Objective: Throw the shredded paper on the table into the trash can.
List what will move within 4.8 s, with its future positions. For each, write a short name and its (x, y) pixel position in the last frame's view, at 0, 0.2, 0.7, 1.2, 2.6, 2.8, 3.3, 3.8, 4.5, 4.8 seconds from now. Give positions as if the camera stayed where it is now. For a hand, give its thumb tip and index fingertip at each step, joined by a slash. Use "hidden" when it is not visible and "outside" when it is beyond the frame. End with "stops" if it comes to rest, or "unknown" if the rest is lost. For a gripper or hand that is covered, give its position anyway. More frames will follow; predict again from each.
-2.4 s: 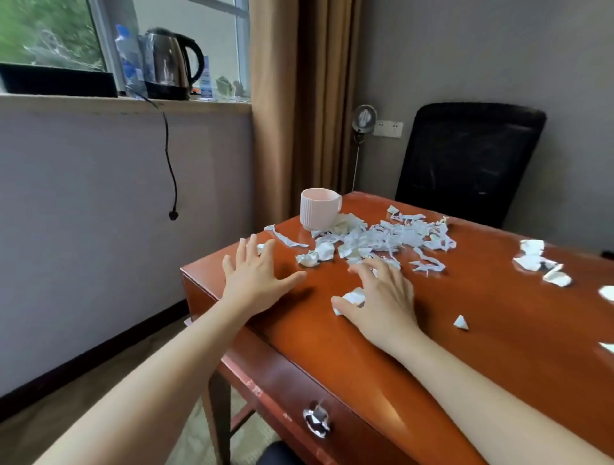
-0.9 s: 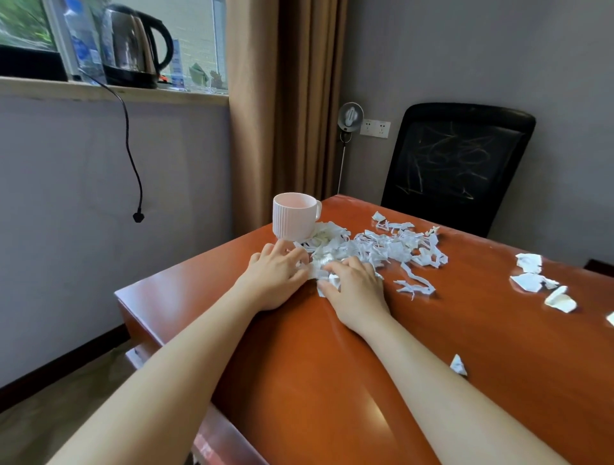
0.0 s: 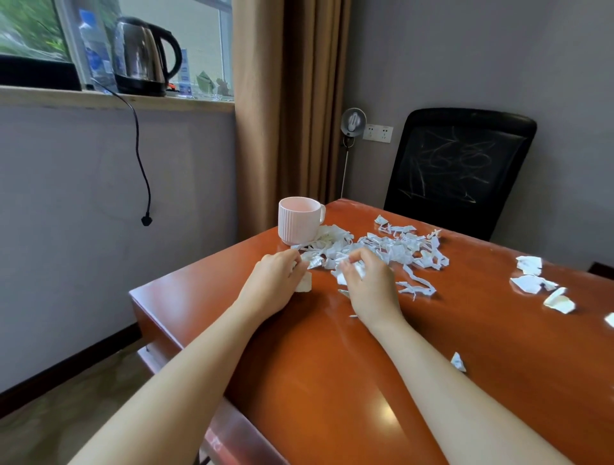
small wad of white paper scraps: (303, 280) (298, 279) (219, 275) (24, 306) outside outside hidden hidden hidden hidden
bunch of white shredded paper: (351, 272) (359, 260) (325, 240) (124, 269) outside outside hidden hidden hidden hidden
left hand: (307, 257)/(303, 265) (297, 253)/(296, 269) (217, 239)/(218, 270) (25, 257)/(24, 300) outside outside outside outside (202, 390)/(218, 379) (334, 361)/(323, 308)
right hand: (344, 256)/(346, 261) (353, 242)/(354, 248) (322, 210)/(323, 213) (118, 236)/(115, 247) outside outside outside outside (232, 346)/(220, 352) (419, 359)/(407, 344)

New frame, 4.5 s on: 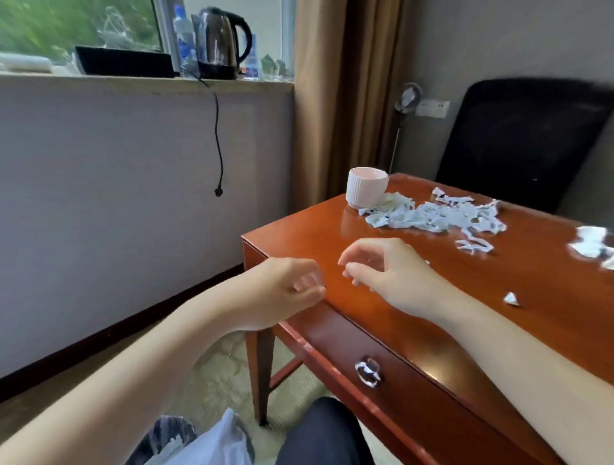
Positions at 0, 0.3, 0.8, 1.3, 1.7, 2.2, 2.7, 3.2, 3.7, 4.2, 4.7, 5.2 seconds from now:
bunch of white shredded paper: (391, 211) (391, 211) (391, 211) (391, 211) (391, 211) (391, 211) (409, 210) (421, 217) (424, 208) (409, 189) (409, 179) (374, 166)
bunch of white shredded paper: (434, 218) (434, 218) (434, 218) (434, 218) (434, 218) (434, 218) (442, 228) (448, 230) (464, 210) (475, 188) (496, 156) (445, 141)
left hand: (328, 284)/(331, 283) (408, 287)/(397, 251) (414, 252)/(405, 249) (435, 263)/(431, 261) (432, 247)/(416, 231) (429, 227)/(414, 203) (430, 226)/(420, 222) (435, 218)/(425, 228) (423, 191)/(418, 208) (410, 167)/(415, 193) (413, 154)/(423, 180) (370, 134)/(380, 160)
right hand: (342, 262)/(334, 265) (481, 286)/(471, 277) (503, 284)/(500, 287) (494, 256)/(496, 263) (469, 245)/(482, 221) (445, 229)/(459, 203) (442, 231)/(445, 227) (441, 226)/(449, 232) (462, 199)/(482, 217) (489, 169)/(490, 198) (516, 134)/(507, 157) (464, 118)/(454, 138)

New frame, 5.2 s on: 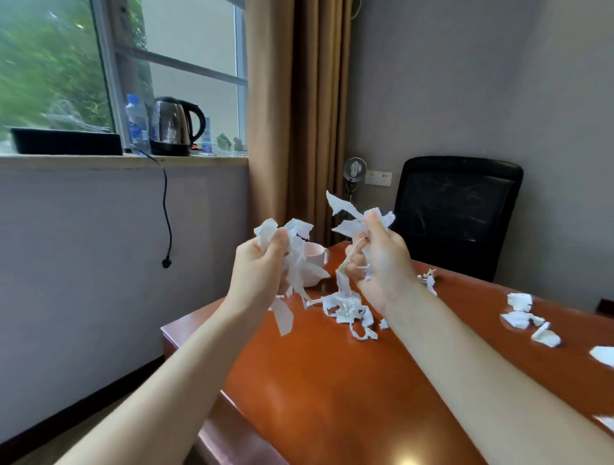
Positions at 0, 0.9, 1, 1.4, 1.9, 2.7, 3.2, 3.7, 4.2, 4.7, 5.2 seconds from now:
bunch of white shredded paper: (293, 254) outside outside outside outside hidden hidden hidden hidden hidden hidden
bunch of white shredded paper: (359, 228) outside outside outside outside hidden hidden hidden hidden hidden hidden
tangle of white paper strips: (347, 309) (347, 309) (347, 309) (347, 309) (347, 309) (347, 309) (347, 309) (347, 309) (347, 309) (359, 310) (366, 302)
left hand: (280, 227)/(287, 255) outside outside outside outside outside (67, 462)/outside (275, 359)/(273, 358) (366, 331)/(331, 288) (367, 301)/(357, 280) (371, 293)/(367, 289)
right hand: (368, 211)/(359, 231) outside outside outside outside outside (74, 456)/(79, 455) (304, 355)/(300, 352) (418, 351)/(430, 324) (386, 313)/(407, 281) (393, 296)/(397, 279)

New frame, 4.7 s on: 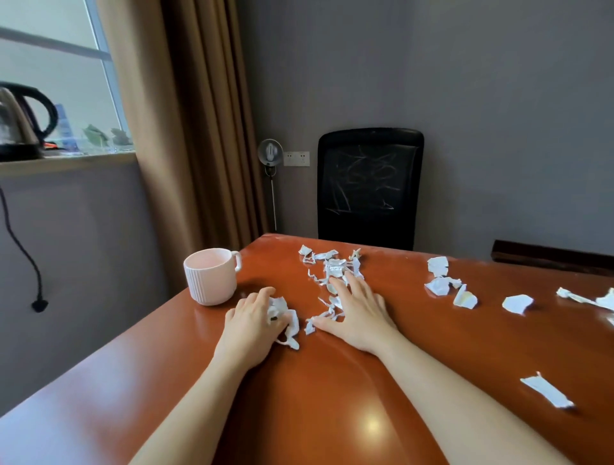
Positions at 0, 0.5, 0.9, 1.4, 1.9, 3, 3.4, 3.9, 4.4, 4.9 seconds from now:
tangle of white paper strips: (284, 316) (293, 303) (299, 303) (295, 289) (298, 295) (314, 324) (320, 328) (307, 361) (43, 460) outside
left hand: (289, 307)/(276, 283) (294, 294)/(290, 290) (295, 295)/(294, 297) (291, 286)/(295, 287) (285, 295)/(288, 306) (303, 323)/(304, 315) (303, 327)/(298, 332) (296, 372)/(279, 402) outside outside
right hand: (312, 316)/(330, 272) (317, 292)/(320, 271) (292, 311)/(299, 276) (305, 284)/(305, 286) (322, 287)/(322, 301) (304, 330)/(308, 304) (316, 323)/(324, 337) (298, 346)/(319, 378) (47, 430)/(32, 449) outside

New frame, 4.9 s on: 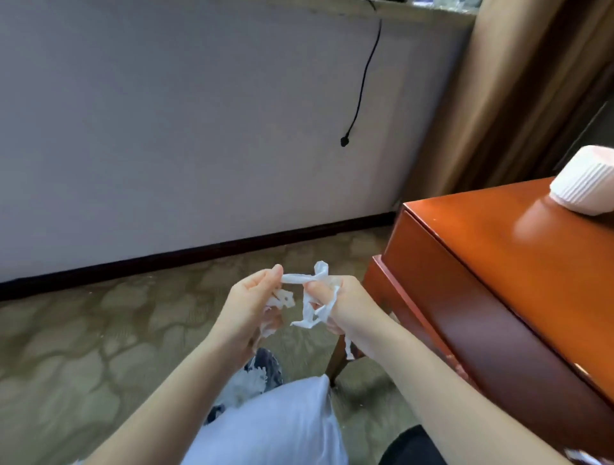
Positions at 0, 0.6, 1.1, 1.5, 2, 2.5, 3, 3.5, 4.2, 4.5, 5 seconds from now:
tangle of white paper strips: (307, 290) (259, 340) (236, 359) (241, 372) hidden hidden hidden hidden hidden hidden hidden
left hand: (285, 267)/(285, 292) (248, 323)/(244, 338) (220, 352)/(227, 359) (225, 362)/(230, 366) (285, 343)/(287, 346) (540, 344)/(523, 344) outside outside outside outside outside
right hand: (307, 283)/(318, 305) (251, 331)/(264, 344) (241, 360)/(239, 367) (262, 362)/(263, 369) (313, 336)/(309, 342) (570, 334)/(547, 332) outside outside outside outside outside

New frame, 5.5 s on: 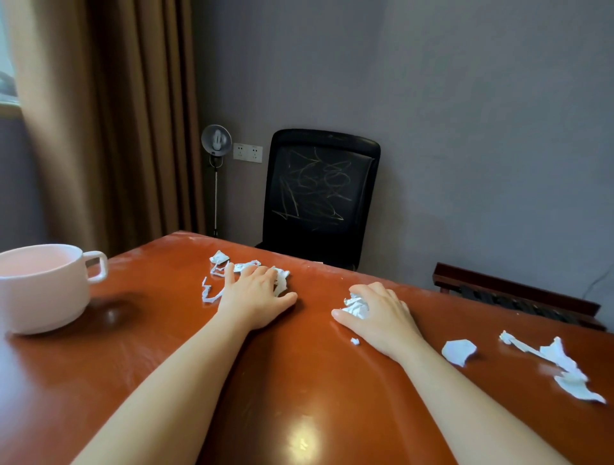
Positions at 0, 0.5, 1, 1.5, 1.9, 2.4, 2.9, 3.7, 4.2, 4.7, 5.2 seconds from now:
clump of white paper shreds: (279, 280) (281, 300) (284, 298) (260, 296) (205, 324) outside hidden hidden hidden hidden hidden
handful of torn white paper pieces: (356, 306) (361, 329) (355, 337) (374, 329) (365, 375) outside hidden hidden hidden hidden hidden
left hand: (296, 287)/(278, 266) (289, 303)/(281, 293) (289, 301)/(281, 304) (268, 289)/(257, 325) (196, 305)/(200, 366) outside unknown
right hand: (335, 306)/(347, 284) (333, 325)/(341, 317) (334, 327)/(340, 325) (356, 316)/(357, 328) (340, 353)/(336, 376) outside unknown

